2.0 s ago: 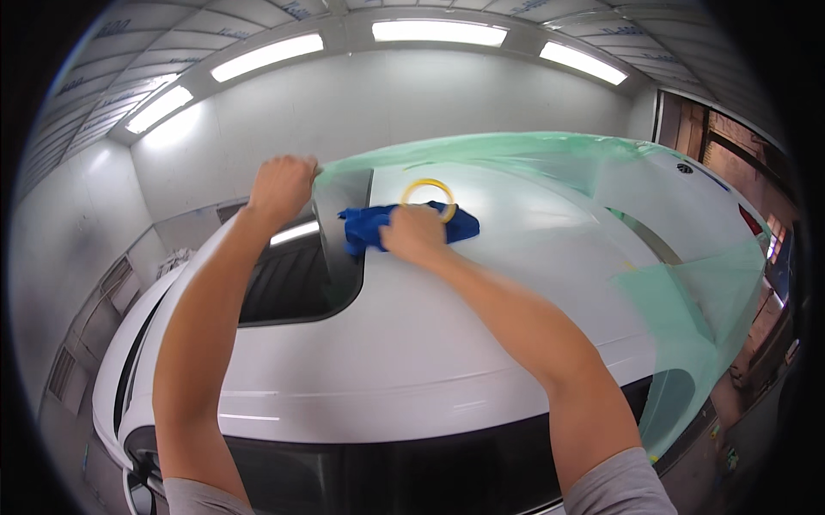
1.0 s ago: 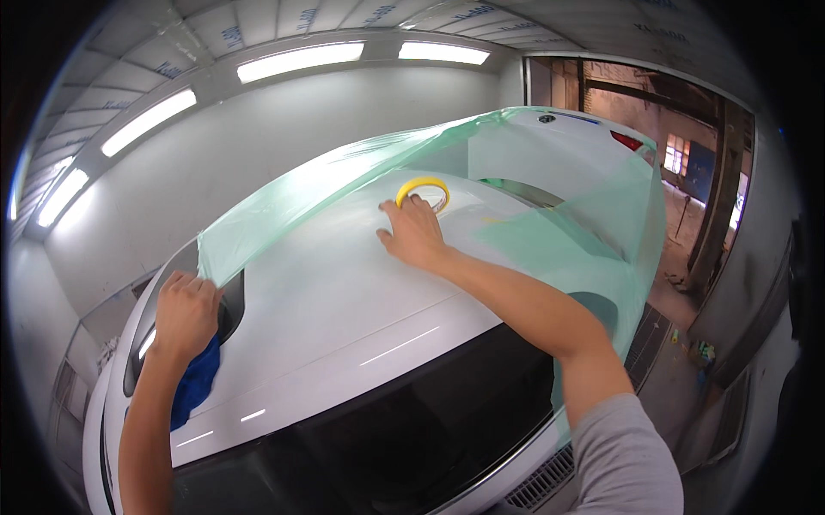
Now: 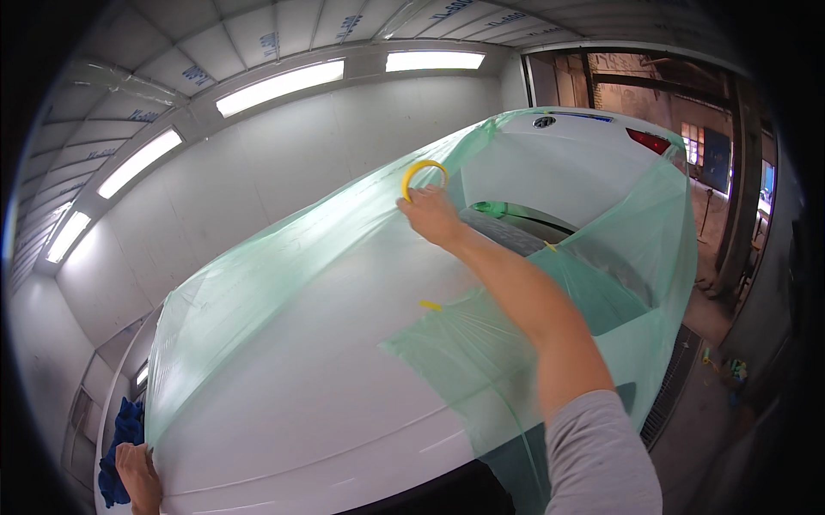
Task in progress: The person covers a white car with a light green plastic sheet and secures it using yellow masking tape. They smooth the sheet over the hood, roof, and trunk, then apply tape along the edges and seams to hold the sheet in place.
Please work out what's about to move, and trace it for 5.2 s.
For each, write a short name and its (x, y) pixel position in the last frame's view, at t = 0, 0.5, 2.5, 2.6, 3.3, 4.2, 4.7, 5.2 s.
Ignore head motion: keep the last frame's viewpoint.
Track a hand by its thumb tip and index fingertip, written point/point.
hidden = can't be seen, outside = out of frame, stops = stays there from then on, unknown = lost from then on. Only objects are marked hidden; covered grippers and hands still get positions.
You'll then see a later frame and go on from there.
yellow masking tape roll: (425, 183) (459, 216) (360, 277) (362, 276) (380, 247) (334, 283) hidden hidden
light green plastic sheet: (297, 251) (276, 277) (259, 321) (266, 308) (279, 288) (263, 300) (286, 293) (302, 287)
left hand: (146, 453)/(144, 456) (155, 460)/(152, 459) (219, 342)/(222, 331) (248, 323)/(250, 314) (351, 297)/(346, 296) (323, 274)/(325, 282) (342, 299)/(329, 295) (364, 317)/(331, 289)
right hand: (409, 213)/(409, 210) (441, 255)/(444, 249) (365, 309)/(368, 309) (364, 310)/(367, 310) (370, 288)/(355, 272) (327, 292)/(325, 268) (386, 318)/(385, 323) (397, 326)/(398, 332)

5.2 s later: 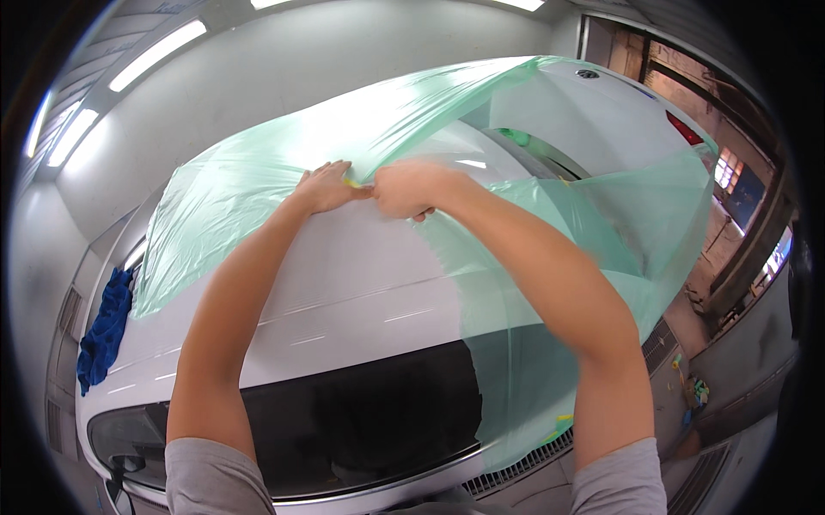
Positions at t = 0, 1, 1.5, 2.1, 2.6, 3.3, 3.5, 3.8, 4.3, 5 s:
yellow masking tape roll: hidden (193, 281) (178, 301) (173, 389) (181, 463) (441, 321) (569, 275) (624, 242) (584, 170) (499, 129)
light green plastic sheet: (322, 144) (192, 212) (256, 177) (294, 164) (333, 136) (333, 136) (333, 136) (333, 136) (333, 136) (350, 123)
strip of yellow tape: hidden hidden (173, 282) (185, 293) (180, 302) (164, 324) stops
strip of yellow tape: hidden hidden hidden hidden hidden hidden hidden (610, 229) (577, 163) (470, 108)
left hand: (372, 193)/(344, 164) (151, 303)/(151, 305) (176, 258)/(170, 264) (186, 302)/(168, 269) (187, 316)/(160, 277) (373, 275)/(372, 280) (527, 262)/(514, 258) (588, 232)/(581, 230) (564, 164)/(552, 169) (471, 144)/(443, 124)
right hand: (405, 200)/(404, 208) (201, 285)/(193, 256) (190, 316)/(201, 314) (190, 358)/(203, 362) (197, 483)/(188, 462) (450, 353)/(442, 298) (573, 308)/(565, 261) (625, 258)/(620, 217) (573, 165)/(562, 166) (465, 106)/(468, 114)

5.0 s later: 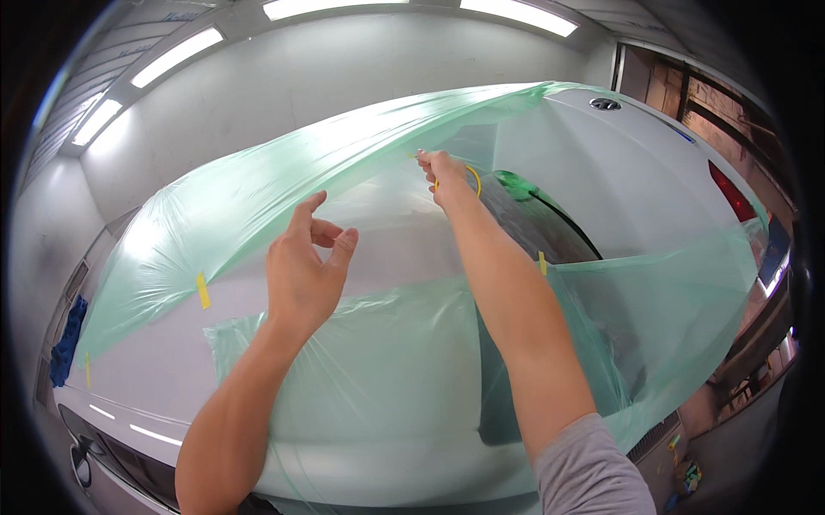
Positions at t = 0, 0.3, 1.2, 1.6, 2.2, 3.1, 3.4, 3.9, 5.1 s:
yellow masking tape roll: (464, 183) (436, 182) (492, 207) (486, 224) (500, 234) (419, 226) (378, 245) (408, 247) (512, 163)
light green plastic sheet: (290, 170) (284, 178) (330, 169) (339, 177) stops
strip of yellow tape: (418, 156) (406, 156) (449, 198) (451, 213) (457, 219) (454, 225) stops
strip of yellow tape: hidden hidden hidden hidden hidden hidden (361, 236) (389, 241) (486, 158)
left hand: (349, 233)/(321, 200) (351, 235)/(323, 207) (343, 243)/(327, 224) (342, 258)/(305, 232) (342, 257)/(302, 243) (345, 239)/(328, 223) (357, 236)/(354, 233) (348, 222)/(337, 230) (377, 215)/(362, 203)
right hand: (418, 152)/(422, 162) (409, 151)/(412, 156) (450, 197)/(457, 200) (451, 215)/(468, 215) (452, 221)/(482, 228) (423, 243)/(420, 191) (369, 264)/(371, 206) (408, 258)/(405, 252) (469, 163)/(470, 171)

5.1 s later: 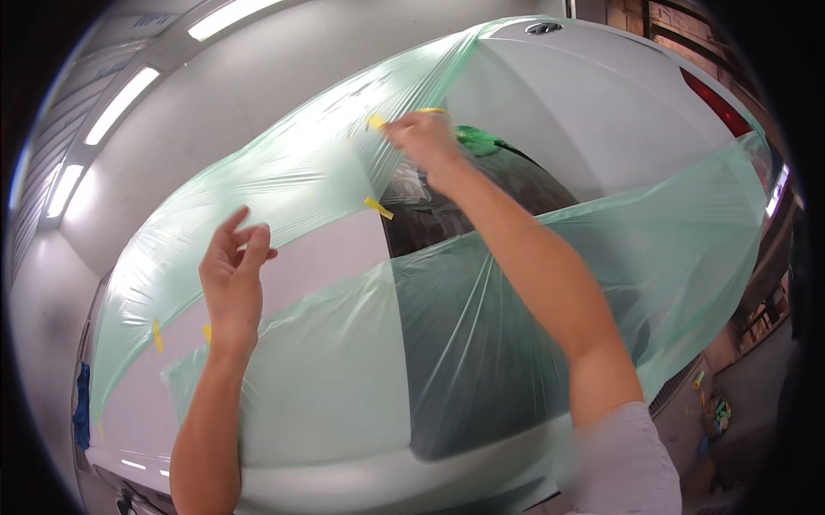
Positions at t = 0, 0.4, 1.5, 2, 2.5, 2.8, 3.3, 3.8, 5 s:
yellow masking tape roll: (432, 118) (461, 143) (472, 172) (463, 170) (485, 167) (498, 165) (535, 200) outside outside
strip of yellow tape: (378, 125) (426, 127) (439, 159) (433, 166) (438, 165) (439, 168) (439, 168) (439, 168) hidden
left hand: (266, 230)/(259, 218) (308, 261)/(301, 245) (324, 281)/(315, 269) (329, 290)/(321, 275) (320, 287)/(309, 275) (332, 285)/(319, 272) (337, 265)/(322, 249) (214, 400)/(211, 360) outside
right hand: (380, 133)/(386, 141) (428, 121)/(432, 128) (440, 166)/(451, 169) (434, 173)/(448, 174) (444, 174)/(470, 182) (458, 169)/(471, 168) (462, 243)/(490, 245) outside outside

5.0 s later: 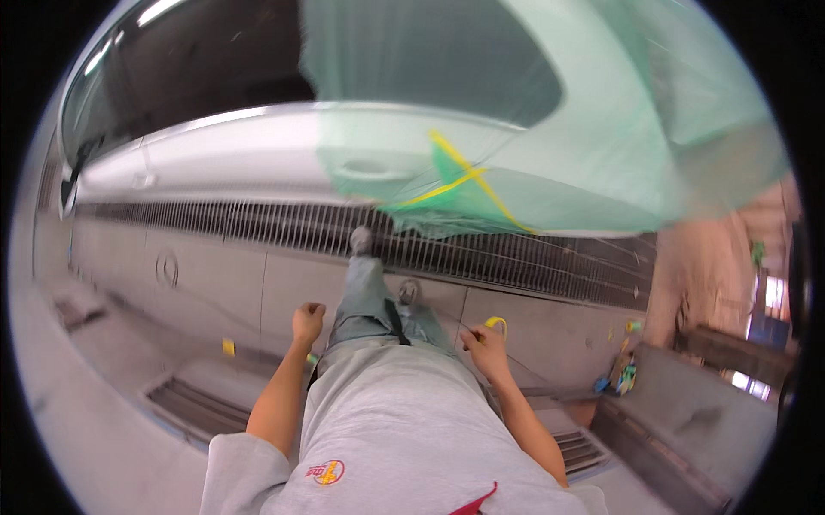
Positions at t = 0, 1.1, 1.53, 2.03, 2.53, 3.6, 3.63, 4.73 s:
yellow masking tape roll: (495, 330) (504, 337) (468, 382) (420, 433) (512, 430) (654, 345) (658, 342) (713, 210)
left hand: (324, 309)/(321, 308) (324, 367)/(327, 371) (316, 262)/(315, 267) (363, 225)/(358, 229) (507, 258)/(499, 256) (662, 290)/(653, 285) (663, 289)/(654, 284) (693, 157)/(688, 159)
right hand: (461, 331)/(463, 338) (473, 343)/(481, 354) (443, 404)/(435, 414) (402, 408)/(402, 411) (504, 410)/(501, 411) (648, 339)/(642, 338) (652, 334)/(647, 333) (711, 211)/(706, 207)

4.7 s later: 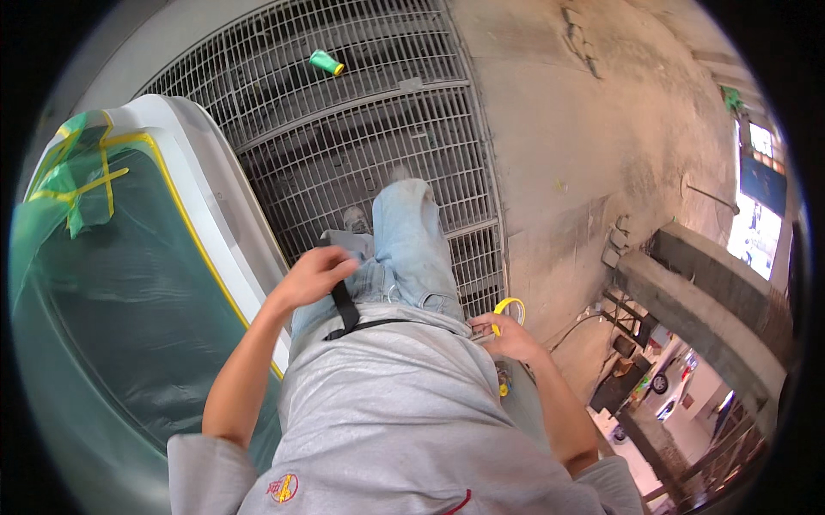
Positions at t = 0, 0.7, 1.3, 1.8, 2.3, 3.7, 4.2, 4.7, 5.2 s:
yellow masking tape roll: (509, 313) (364, 68) (292, 1) hidden hidden hidden hidden hidden hidden
light green plastic sheet: hidden hidden hidden hidden hidden hidden (73, 428) (78, 426) (50, 417)
green masking film roll: (327, 63) (322, 59) (244, 11) hidden hidden hidden hidden hidden hidden
left hand: (354, 267)/(347, 273) (307, 124)/(286, 126) (269, 59)/(267, 85) outside/(139, 11) unknown
right hand: (474, 348)/(470, 325) (336, 85)/(349, 80) (272, 23)/(280, 24) outside unknown

